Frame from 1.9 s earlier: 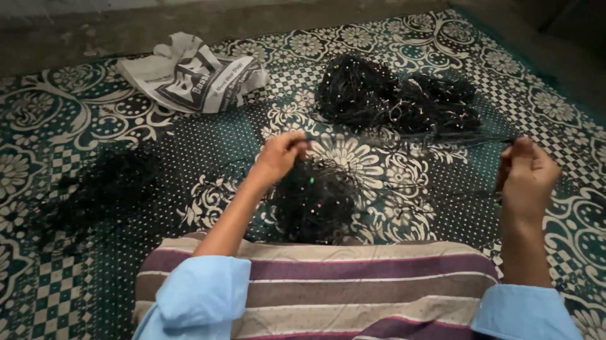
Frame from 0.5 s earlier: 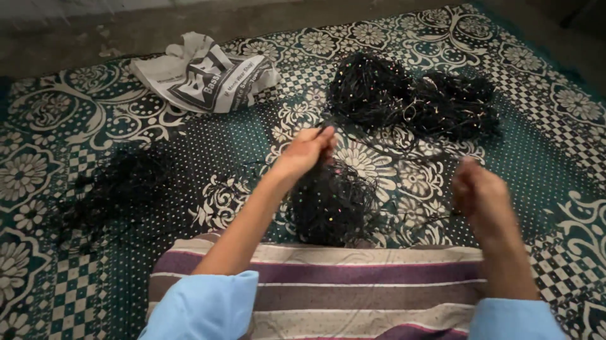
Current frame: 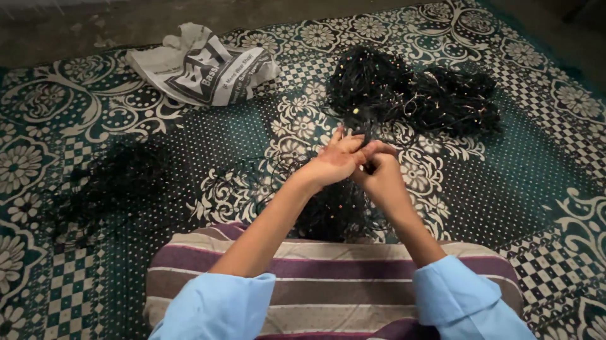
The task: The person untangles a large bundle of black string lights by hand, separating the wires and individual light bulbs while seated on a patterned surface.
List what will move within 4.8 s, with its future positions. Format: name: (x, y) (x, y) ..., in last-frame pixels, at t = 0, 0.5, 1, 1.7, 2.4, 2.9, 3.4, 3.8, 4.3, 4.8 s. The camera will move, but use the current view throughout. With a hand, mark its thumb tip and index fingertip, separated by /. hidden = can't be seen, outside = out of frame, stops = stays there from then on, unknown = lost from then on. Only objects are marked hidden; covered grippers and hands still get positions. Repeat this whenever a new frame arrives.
left hand: (371, 148)/(370, 153) (350, 187)/(333, 173) (355, 204)/(355, 195) (333, 217)/(339, 207) (352, 156)/(360, 153) (282, 129)/(293, 134) (255, 146)/(265, 149) (278, 160)/(287, 148) (286, 167)/(296, 163) (277, 170)/(279, 160)
right hand: (350, 168)/(353, 164) (367, 144)/(368, 146) (343, 168)/(351, 161) (472, 117)/(468, 126) (452, 124)/(443, 126) (508, 158)/(489, 156) (503, 166)/(489, 165) (473, 167)/(457, 171) (338, 194)/(340, 198) (367, 186)/(363, 183)

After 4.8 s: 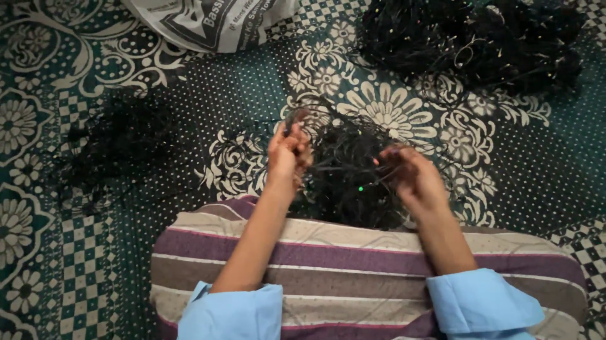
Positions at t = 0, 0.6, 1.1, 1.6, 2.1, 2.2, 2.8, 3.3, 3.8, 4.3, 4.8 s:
tangled bundle of black string lights: (350, 175) (361, 175) (358, 176) (354, 172) (352, 167) (350, 165) (350, 156) (362, 163) (358, 152) (361, 159) (362, 157)
left hand: (297, 133)/(299, 121) (253, 119)/(242, 96) (257, 115)/(258, 95) (262, 111)/(266, 89) (299, 128)/(248, 94) (283, 133)/(242, 93) (244, 91)/(203, 75) (291, 127)/(264, 84) (268, 96)/(270, 61) (218, 101)/(235, 102) (207, 93)/(224, 99)
right hand: (403, 154)/(399, 150) (453, 140)/(444, 135) (439, 146)/(429, 146) (435, 149)/(453, 123) (327, 177)/(320, 164) (325, 179)/(324, 162) (364, 148)/(383, 118) (419, 139)/(413, 142) (338, 169)/(342, 135) (377, 156)/(389, 137) (354, 171)/(367, 160)

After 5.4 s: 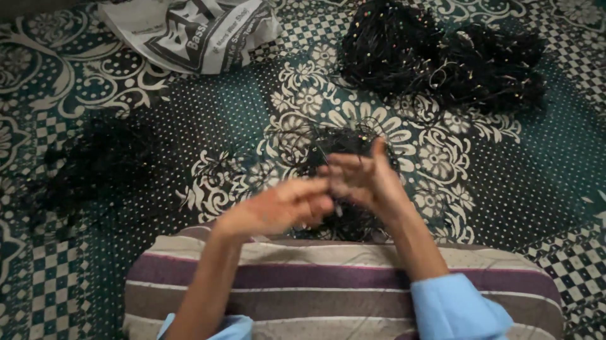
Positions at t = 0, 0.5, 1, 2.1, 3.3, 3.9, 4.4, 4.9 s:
left hand: (327, 209)/(352, 199) (357, 219)/(372, 192) (330, 203)/(334, 209) (222, 125)/(236, 122) (360, 240)/(385, 227) (323, 187)/(345, 178) (328, 183)/(339, 177) (337, 179)/(328, 144)
right hand: (376, 143)/(331, 158) outside (553, 148)/(543, 148) (389, 158)/(399, 123) (361, 223)/(359, 199) (603, 160)/(585, 183) (348, 192)/(347, 183) (378, 193)/(370, 187)

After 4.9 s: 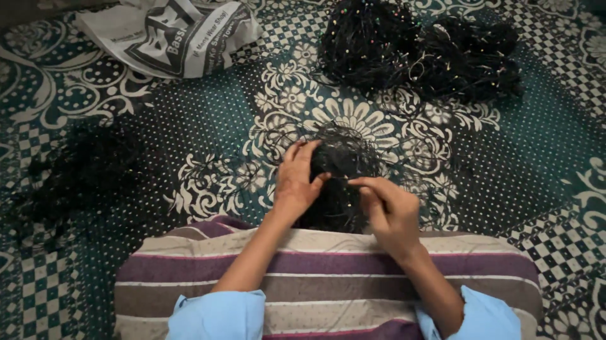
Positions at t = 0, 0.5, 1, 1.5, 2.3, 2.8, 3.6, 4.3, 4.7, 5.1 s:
tangled bundle of black string lights: (336, 181) (335, 179) (331, 181) (330, 181) (325, 178) (331, 181) (319, 179) (317, 178) (324, 180) (326, 181)
left hand: (326, 174)/(316, 140) (303, 148)/(297, 139) (321, 146)/(312, 140) (333, 171)/(329, 156) (312, 133)/(308, 137) (340, 150)/(325, 142) (303, 129)/(300, 141) (340, 154)/(342, 143) (328, 146)/(323, 144) (328, 141)/(328, 145)
right hand: (365, 187)/(358, 181) (602, 168)/(583, 170) (380, 157)/(379, 138) (357, 169)/(359, 160) (418, 153)/(417, 168) (350, 180)/(357, 178) (482, 260)/(468, 255) (510, 140)/(503, 150) (384, 160)/(383, 152) (342, 169)/(354, 159)

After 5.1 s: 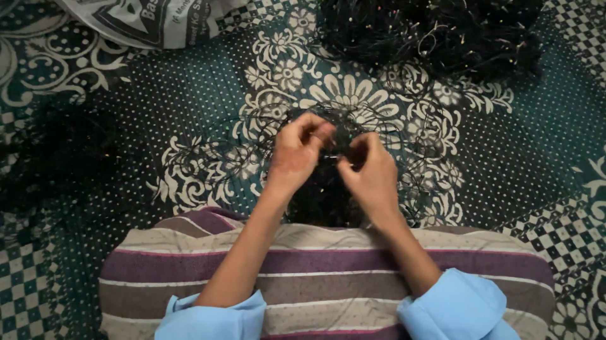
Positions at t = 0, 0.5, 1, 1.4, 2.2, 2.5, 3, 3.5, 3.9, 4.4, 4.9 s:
left hand: (329, 127)/(329, 131) (294, 99)/(299, 103) (277, 82)/(288, 89) (324, 132)/(310, 115) (244, 83)/(247, 86) (214, 74)/(227, 76) (371, 220)/(376, 210) (318, 138)/(320, 131) (346, 146)/(348, 138) (345, 156)/(345, 129) (348, 158)/(346, 146)
right hand: (343, 157)/(356, 146) (377, 157)/(367, 145) (353, 153)/(355, 145) (353, 163)/(351, 158) (370, 159)/(364, 157) (381, 153)/(372, 137) (444, 137)/(420, 146) (564, 150)/(562, 144) (441, 148)/(464, 108) (393, 144)/(381, 143) (408, 136)/(393, 133)

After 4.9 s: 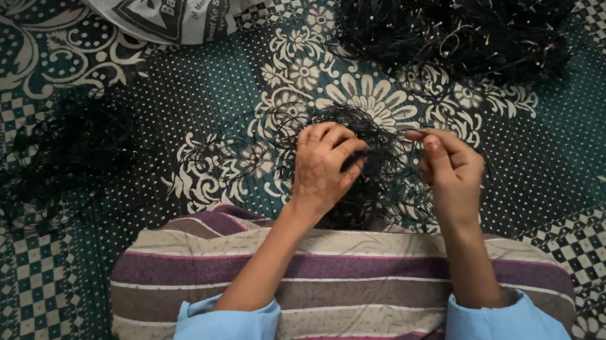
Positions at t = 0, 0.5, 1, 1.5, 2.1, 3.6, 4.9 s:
left hand: (363, 159)/(362, 147) (378, 186)/(390, 183) (389, 181)/(377, 165) (378, 164)/(370, 163) (377, 163)/(371, 160) (371, 183)/(381, 172) (377, 171)/(370, 145)
right hand: (428, 138)/(411, 135) (401, 147)/(387, 146) (438, 137)/(418, 136) (430, 139)/(413, 136) (426, 144)/(410, 141) (430, 156)/(411, 150) (410, 152)/(396, 165)

